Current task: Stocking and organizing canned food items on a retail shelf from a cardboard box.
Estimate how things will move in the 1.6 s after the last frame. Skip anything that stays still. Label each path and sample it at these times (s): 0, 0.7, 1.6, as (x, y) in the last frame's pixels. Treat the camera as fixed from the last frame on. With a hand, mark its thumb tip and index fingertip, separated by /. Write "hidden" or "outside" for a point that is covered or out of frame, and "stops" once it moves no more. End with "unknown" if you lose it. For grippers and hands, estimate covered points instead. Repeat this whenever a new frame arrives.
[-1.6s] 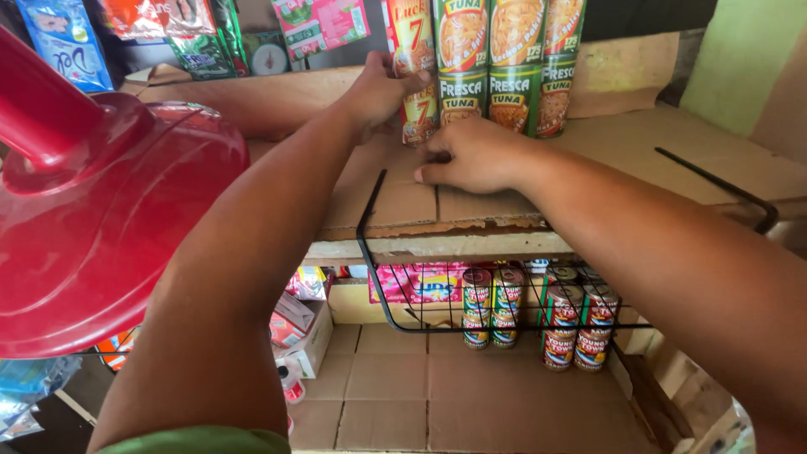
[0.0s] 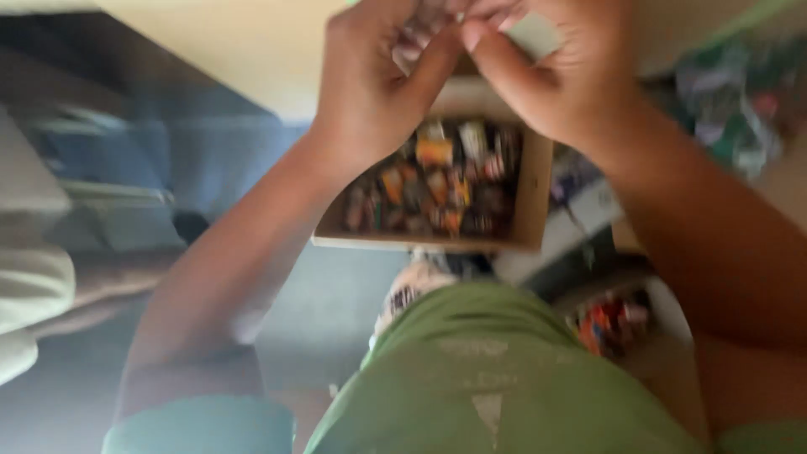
yellow can with blue and white label: (458, 192) (458, 192) (503, 185)
left hand: (457, 26)/(460, 16) (395, 166)/(391, 138) (471, 180)/(455, 179)

